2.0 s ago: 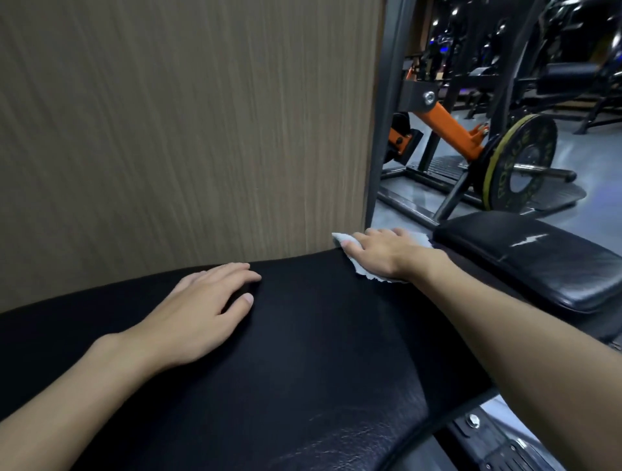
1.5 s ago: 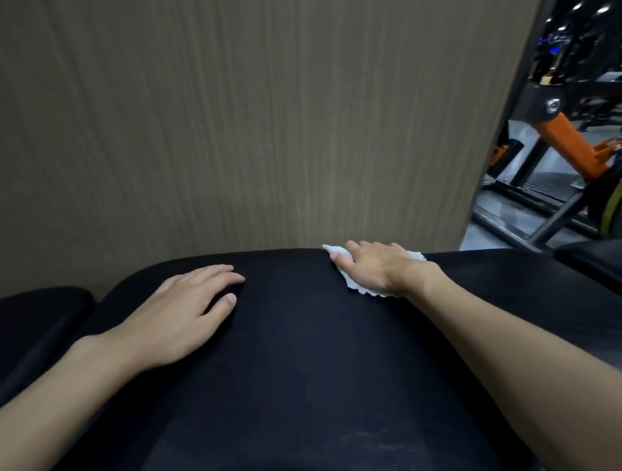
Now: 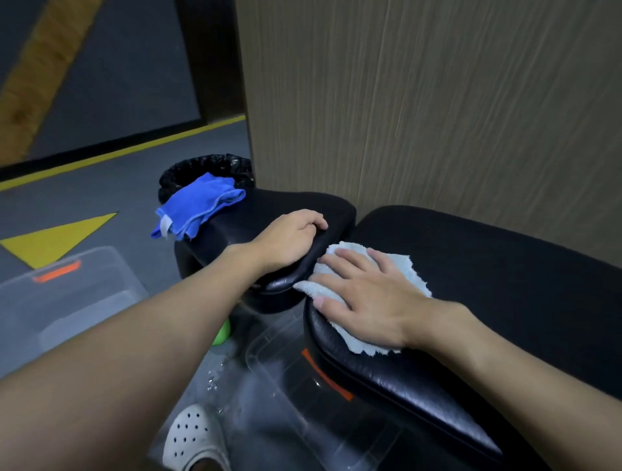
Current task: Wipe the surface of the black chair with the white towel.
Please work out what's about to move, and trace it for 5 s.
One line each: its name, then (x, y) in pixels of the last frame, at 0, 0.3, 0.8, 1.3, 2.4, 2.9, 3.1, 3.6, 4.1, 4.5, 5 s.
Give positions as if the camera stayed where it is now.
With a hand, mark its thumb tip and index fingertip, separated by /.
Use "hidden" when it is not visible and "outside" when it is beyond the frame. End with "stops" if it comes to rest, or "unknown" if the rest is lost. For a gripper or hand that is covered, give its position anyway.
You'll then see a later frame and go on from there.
white towel: (367, 296) (362, 288) (618, 412) outside outside outside outside hidden outside outside outside
left hand: (309, 227)/(327, 230) (304, 237)/(318, 240) (519, 316)/(514, 294) outside outside outside outside outside outside outside outside
right hand: (320, 296)/(305, 278) (315, 283)/(303, 278) (557, 388)/(517, 325) outside outside outside outside unknown

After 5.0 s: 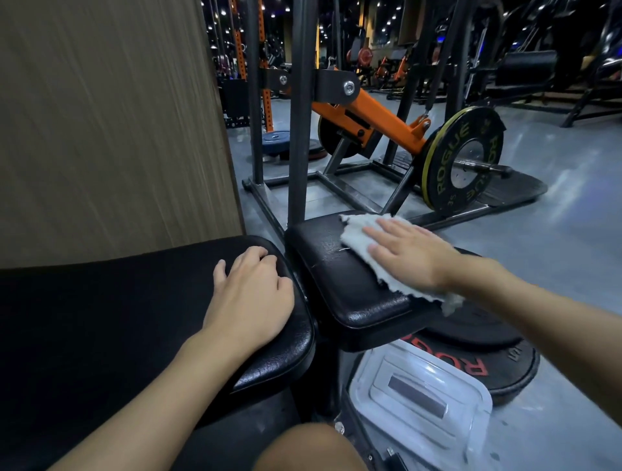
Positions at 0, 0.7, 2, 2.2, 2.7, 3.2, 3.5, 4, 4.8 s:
white towel: (394, 256) (385, 289) (312, 236) (323, 247) (362, 301) (370, 254) (358, 255) (332, 297) outside
left hand: (278, 272)/(276, 265) (273, 273)/(278, 262) (278, 271)/(280, 259) (275, 273)/(278, 260) (282, 273)/(283, 260) (286, 272)/(283, 252) (278, 275)/(277, 255) (224, 288)/(242, 266) outside
right hand: (369, 242)/(363, 221) (384, 289)/(376, 269) (285, 234)/(286, 241) (287, 252)/(282, 253) (331, 325)/(319, 310) (329, 244)/(336, 225) (323, 243)/(328, 222) (310, 257)/(312, 267) outside

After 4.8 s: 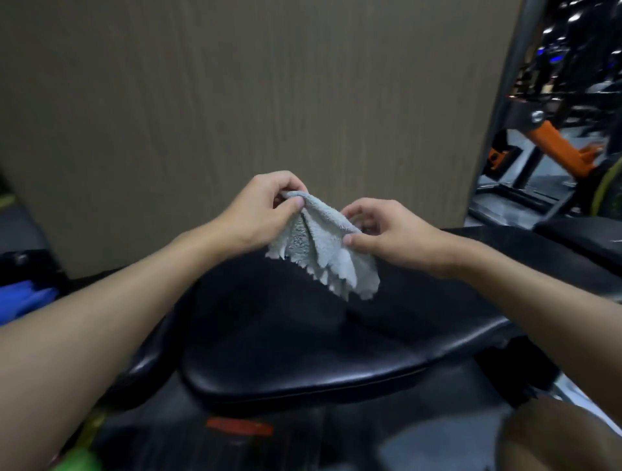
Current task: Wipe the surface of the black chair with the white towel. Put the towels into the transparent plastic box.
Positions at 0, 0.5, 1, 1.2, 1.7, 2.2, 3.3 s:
white towel: (324, 245) (110, 260) (41, 294) (57, 298) (52, 320) outside outside
blue towel: (19, 301) (19, 301) (19, 301) outside outside outside outside
left hand: (301, 197)/(306, 201) (59, 246)/(49, 244) outside outside outside outside outside
right hand: (343, 238)/(337, 223) (143, 238)/(145, 230) (63, 279)/(52, 266) (67, 277)/(54, 267) (54, 296)/(43, 290) outside outside

